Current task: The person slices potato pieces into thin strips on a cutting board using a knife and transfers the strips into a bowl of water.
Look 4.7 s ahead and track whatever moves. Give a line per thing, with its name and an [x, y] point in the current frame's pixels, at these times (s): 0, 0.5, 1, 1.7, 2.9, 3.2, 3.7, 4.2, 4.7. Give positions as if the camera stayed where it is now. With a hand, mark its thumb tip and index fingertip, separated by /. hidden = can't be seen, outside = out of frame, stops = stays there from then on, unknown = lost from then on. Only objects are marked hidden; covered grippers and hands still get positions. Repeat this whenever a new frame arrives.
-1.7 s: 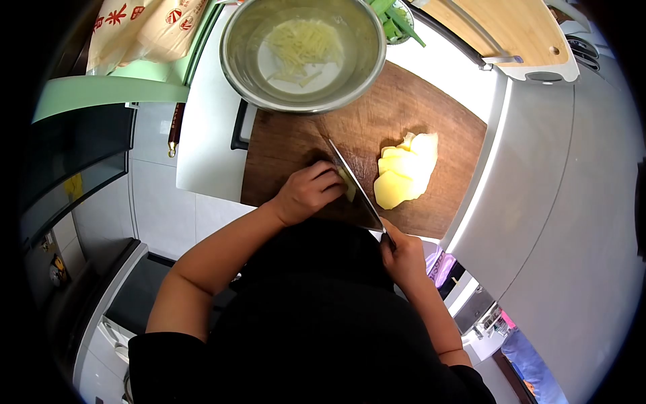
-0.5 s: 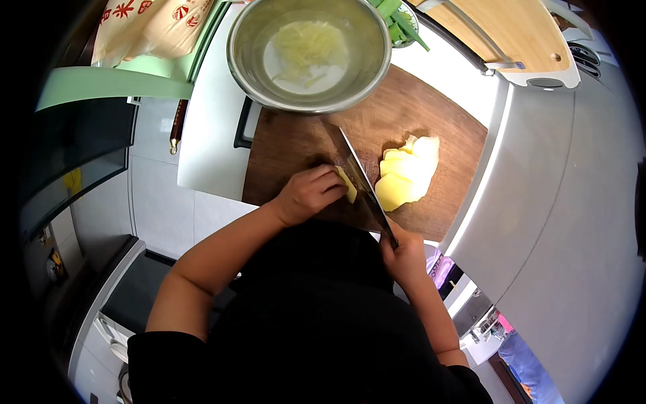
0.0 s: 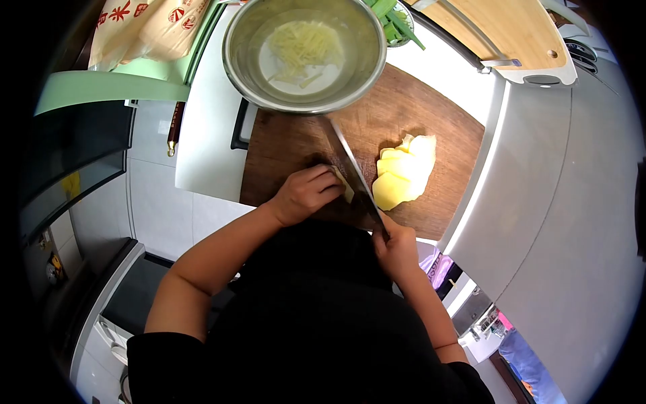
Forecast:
right hand: [375, 233]/[371, 210] [374, 235]/[370, 212] [376, 240]/[373, 217] [376, 238]/[372, 215] [373, 236]/[370, 215] [374, 237]/[370, 215] [371, 230]/[370, 214] [378, 236]/[376, 233] [369, 234]/[368, 212]

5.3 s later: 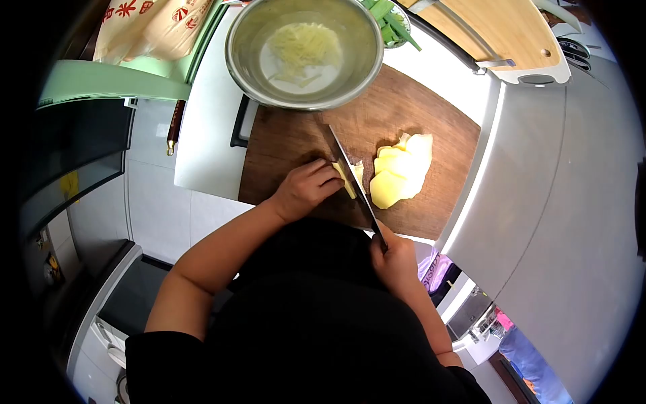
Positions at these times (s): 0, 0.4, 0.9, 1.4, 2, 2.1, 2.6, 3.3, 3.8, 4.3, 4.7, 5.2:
steel cleaver: [352, 182] [347, 173] [350, 180] [344, 168] [342, 180] [340, 181] [342, 175] [344, 177] [341, 171] [338, 191] [339, 221] [364, 236]
small batch of potato pieces: [348, 179] [350, 179] [349, 178] [348, 179] [345, 180] [346, 180] [342, 181] [342, 181] [345, 181] [357, 185] [357, 191] [360, 186]
left hand: [332, 188]/[338, 183] [332, 188]/[340, 182] [332, 188]/[339, 183] [329, 190]/[337, 184] [322, 194]/[334, 183] [322, 193]/[334, 183] [321, 196]/[334, 183] [321, 195]/[335, 183] [322, 195]/[334, 185] [307, 211]/[310, 212] [337, 285]/[370, 231] [357, 192]/[375, 178]
right hand: [372, 241]/[371, 219] [367, 233]/[365, 212] [370, 240]/[368, 219] [365, 227]/[363, 206] [366, 237]/[365, 215] [364, 237]/[363, 215] [366, 234]/[362, 213] [368, 234]/[365, 214] [362, 228]/[360, 206] [380, 246]/[381, 218] [393, 248]/[384, 221] [396, 275]/[398, 264]

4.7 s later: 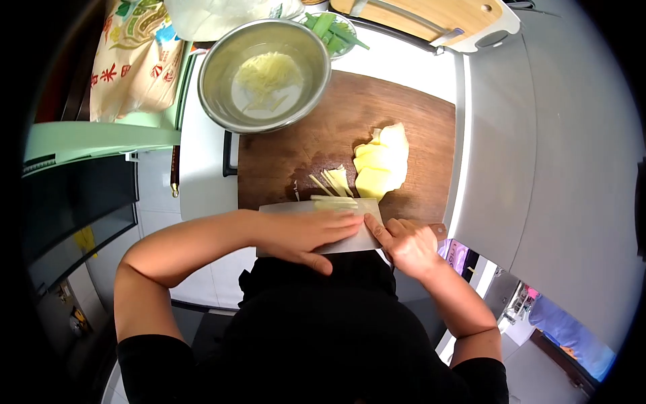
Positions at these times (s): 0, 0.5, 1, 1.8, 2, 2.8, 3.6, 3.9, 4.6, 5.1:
steel cleaver: [328, 222] [359, 233] [364, 225] [369, 200] [384, 169] [444, 183] [426, 179] stops
small batch of potato pieces: [334, 189] [344, 188] [315, 193] [350, 163] hidden hidden hidden hidden hidden hidden
left hand: [329, 277]/[358, 225] [341, 193]/[355, 177] [307, 200]/[316, 167] [372, 174]/[377, 160] [309, 57]/[309, 48] [366, 203]/[394, 161] [394, 179]/[404, 161] [406, 173]/[414, 150] [400, 175]/[409, 148] [389, 166]/[395, 151]
right hand: [387, 238]/[370, 213] [399, 266]/[398, 254] [367, 273]/[367, 278] [352, 270]/[349, 276] [376, 247]/[373, 248] [430, 233]/[426, 235] [427, 228]/[427, 231] [426, 225]/[424, 228] stops

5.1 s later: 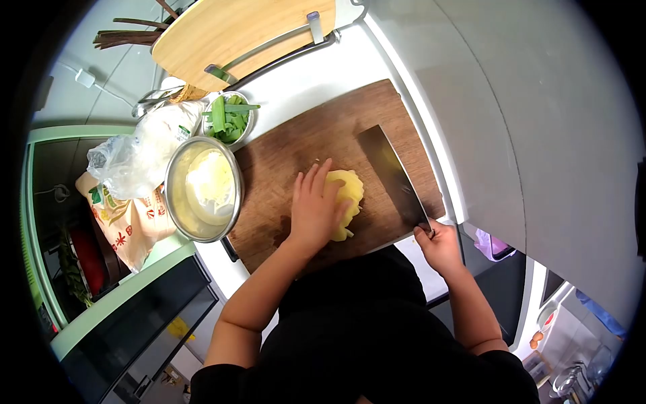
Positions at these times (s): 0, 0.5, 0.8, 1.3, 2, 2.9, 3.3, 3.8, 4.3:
steel cleaver: [395, 179] [367, 185] [353, 183] [348, 183] [345, 181] [346, 183] [351, 180] [350, 190] [356, 180]
pile of potato slices: [338, 201] [332, 197] [328, 199] [327, 197] [327, 196] [326, 197] [327, 195] [324, 200] [328, 196]
left hand: [344, 199]/[340, 183] [359, 230]/[355, 197] [355, 221]/[355, 195] [354, 218]/[355, 197] stops
right hand: [416, 229]/[415, 230] [409, 227]/[400, 207] [404, 218]/[395, 196] [402, 214]/[391, 192] stops

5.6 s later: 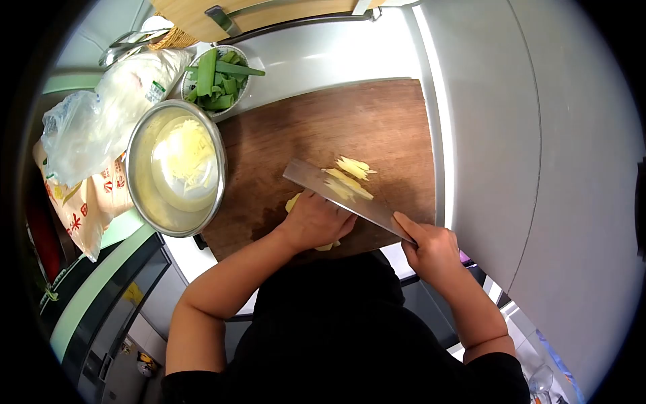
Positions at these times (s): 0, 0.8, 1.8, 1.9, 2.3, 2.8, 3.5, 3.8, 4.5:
steel cleaver: [345, 198] [339, 180] [342, 194] [340, 194] [335, 180] [325, 185] [328, 188] [330, 175] [325, 179]
left hand: [352, 217]/[355, 199] [347, 220]/[346, 206] [351, 217]/[349, 206] [350, 218]/[349, 205] [349, 218]/[347, 208] [353, 215]/[352, 199] [350, 217]/[351, 203] [349, 217]/[345, 210] [350, 217]/[347, 209]
right hand: [403, 239]/[397, 215] [390, 225]/[385, 202] [398, 238]/[391, 215] [395, 237]/[390, 214] [385, 224]/[379, 202] [384, 231]/[376, 207] [385, 232]/[379, 210] [380, 224]/[376, 202] [375, 224]/[369, 203]

